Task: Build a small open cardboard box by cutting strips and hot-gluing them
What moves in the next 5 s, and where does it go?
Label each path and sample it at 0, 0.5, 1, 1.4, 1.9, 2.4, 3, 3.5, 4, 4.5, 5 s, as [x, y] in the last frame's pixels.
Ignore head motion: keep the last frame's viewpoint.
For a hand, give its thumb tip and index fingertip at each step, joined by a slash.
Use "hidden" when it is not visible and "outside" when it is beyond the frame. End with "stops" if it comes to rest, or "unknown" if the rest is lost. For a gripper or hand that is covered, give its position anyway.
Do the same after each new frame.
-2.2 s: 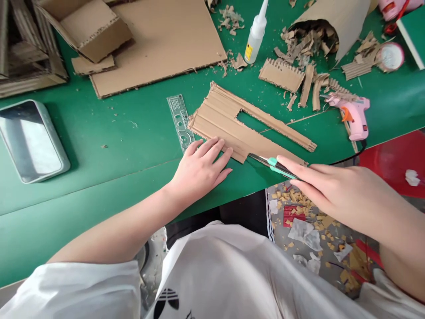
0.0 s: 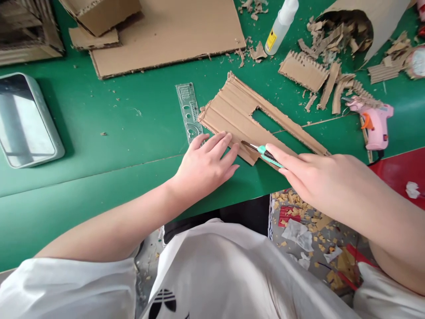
green and black utility knife: [269, 155] [272, 156] [297, 155] [268, 150] [266, 149] [265, 148] [264, 148] [262, 148] [263, 149] [266, 147] [263, 148]
right hand: [295, 170]/[269, 146] [298, 173]/[274, 146] [318, 172]/[289, 148] [285, 162]/[267, 139] [283, 162]/[266, 139] [283, 161]/[264, 138] [284, 162]/[264, 139] [282, 161]/[262, 138] stops

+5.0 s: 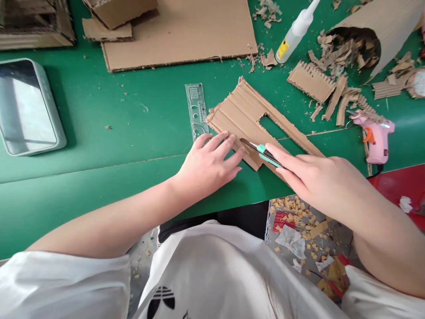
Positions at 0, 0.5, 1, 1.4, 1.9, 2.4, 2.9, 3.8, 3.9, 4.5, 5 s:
green and black utility knife: [268, 154] [268, 155] [279, 168] [297, 165] [268, 156] [264, 155] [268, 160] [263, 152] [263, 152] [267, 160] [280, 176]
left hand: [237, 164]/[242, 151] [237, 164]/[242, 151] [237, 160]/[243, 149] [231, 156]/[238, 146] [226, 152]/[238, 140] [227, 152]/[239, 140] [227, 152]/[237, 140] [225, 149]/[237, 138] stops
right hand: [284, 168]/[267, 145] [287, 169]/[269, 144] [297, 183]/[276, 157] [305, 184]/[291, 154] [280, 170]/[267, 143] [276, 170]/[265, 145] [282, 176]/[267, 150] [276, 169]/[265, 142] [276, 168]/[264, 142] [281, 175]/[267, 149] [297, 196]/[279, 167]

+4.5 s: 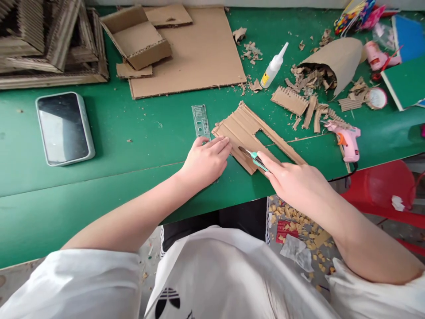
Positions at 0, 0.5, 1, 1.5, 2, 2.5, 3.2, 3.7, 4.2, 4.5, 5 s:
green and black utility knife: [260, 161] [272, 175] [279, 186] [303, 188] [325, 197] [335, 205] [362, 202] [294, 165] [284, 148] [271, 151] [245, 150]
notched cardboard piece with a long slot: [254, 143] [254, 143] [254, 143] [254, 143] [259, 145] [267, 144] [309, 95] [259, 143] [247, 152] [240, 145] [240, 145]
left hand: [224, 155]/[233, 146] [224, 156]/[233, 147] [224, 154]/[233, 147] [231, 154]/[239, 136] [237, 152]/[239, 139] [236, 149]/[235, 151] [222, 115]/[223, 124] [223, 166]/[224, 164] [213, 163]/[220, 150] [224, 157]/[232, 152] [219, 157]/[230, 151]
right hand: [272, 173]/[259, 153] [287, 190]/[271, 168] [296, 202]/[280, 180] [309, 201]/[302, 178] [327, 211]/[324, 186] [336, 218]/[336, 192] [353, 212]/[371, 185] [280, 178]/[300, 150] [278, 161]/[285, 134] [273, 163]/[272, 138] [250, 163]/[244, 140]

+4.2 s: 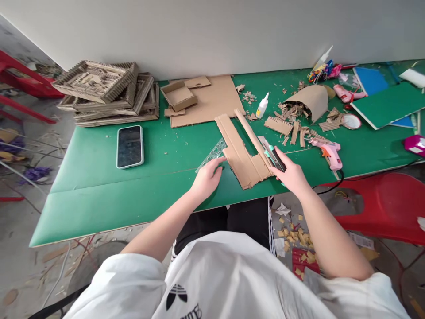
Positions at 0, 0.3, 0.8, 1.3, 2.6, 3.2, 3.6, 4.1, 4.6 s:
green and black utility knife: [275, 158] [264, 159] [244, 159] [241, 158] [255, 182] [258, 182] [288, 166] [268, 137] [269, 130]
notched cardboard piece with a long slot: [242, 154] [237, 149] [237, 149] [237, 149] [237, 149] [247, 141] [241, 137] [248, 127] [256, 120]
left hand: [221, 167]/[226, 159] [229, 165]/[235, 162] [225, 165]/[234, 161] [226, 165]/[234, 162] [234, 160]/[233, 156] [237, 146]/[227, 136] [231, 141]/[220, 132] [242, 148]/[231, 134] [247, 156]/[243, 150]
right hand: [271, 168]/[274, 148] [266, 168]/[264, 150] [248, 168]/[243, 152] [245, 166]/[239, 151] [264, 196]/[256, 177] [266, 195]/[259, 178] [275, 172]/[281, 164] [253, 147]/[262, 141] [257, 141]/[265, 135]

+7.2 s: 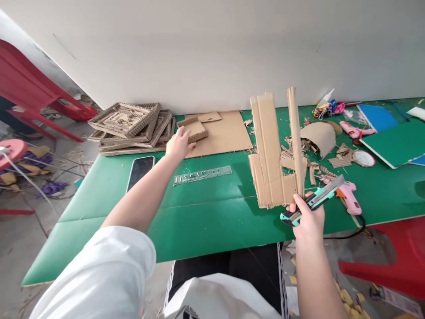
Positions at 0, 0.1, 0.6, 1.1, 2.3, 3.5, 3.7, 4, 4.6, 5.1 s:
green and black utility knife: [313, 200] [314, 201] [308, 209] [297, 220] [292, 220] [291, 219] [290, 219] [293, 222] [294, 229] [296, 232]
notched cardboard piece with a long slot: [274, 158] [272, 160] [263, 175] [260, 190] stops
small open cardboard box: [193, 129] [193, 130] [216, 176] [229, 199] [232, 195] [231, 195] [232, 196] [232, 196] [232, 196] [228, 197]
left hand: [193, 144]/[191, 133] [194, 142]/[192, 137] [205, 198]/[207, 195] [221, 222]/[222, 219] [224, 218]/[225, 213] [227, 219]/[229, 213] [226, 221]/[231, 212] [214, 216]/[223, 201] [218, 219]/[230, 206] [216, 219]/[225, 212]
right hand: [292, 194]/[307, 197] [292, 194]/[307, 198] [288, 205]/[302, 207] [278, 220]/[288, 220] [277, 220]/[283, 218] [277, 220]/[282, 216] [277, 220]/[281, 216] [279, 223]/[282, 215] [278, 229]/[281, 217] [278, 232]/[282, 224]

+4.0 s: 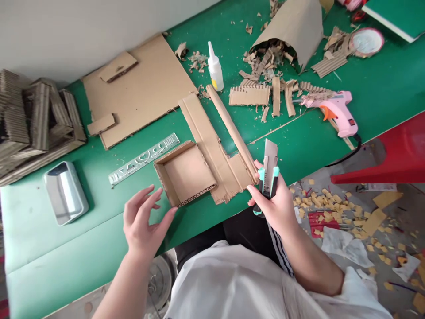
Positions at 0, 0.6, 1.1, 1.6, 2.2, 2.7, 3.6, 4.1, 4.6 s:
green and black utility knife: [268, 178] [270, 186] [273, 188] [269, 181] [235, 201] [234, 201] [235, 208] [288, 200] [306, 204]
notched cardboard piece with a long slot: [214, 151] [214, 151] [214, 151] [214, 151] [214, 151] [214, 151] [214, 151] [214, 151] [248, 157]
small open cardboard box: [185, 174] [185, 174] [184, 175] [161, 160] [155, 144] [155, 144] [155, 144] [155, 144] [151, 141]
left hand: [172, 205]/[163, 190] [182, 204]/[182, 189] [180, 204]/[182, 196] [164, 188]/[162, 186] [205, 182]/[210, 169] [209, 182]/[215, 171] [212, 184]/[218, 174] [217, 183]/[212, 160] [193, 169]/[192, 150]
right hand: [249, 186]/[255, 172] [250, 192]/[253, 176] [251, 195]/[254, 185] [258, 190]/[257, 176] [244, 215]/[232, 185] [244, 220]/[231, 186] [247, 233]/[234, 195] [278, 213]/[281, 192] [273, 206]/[295, 196]

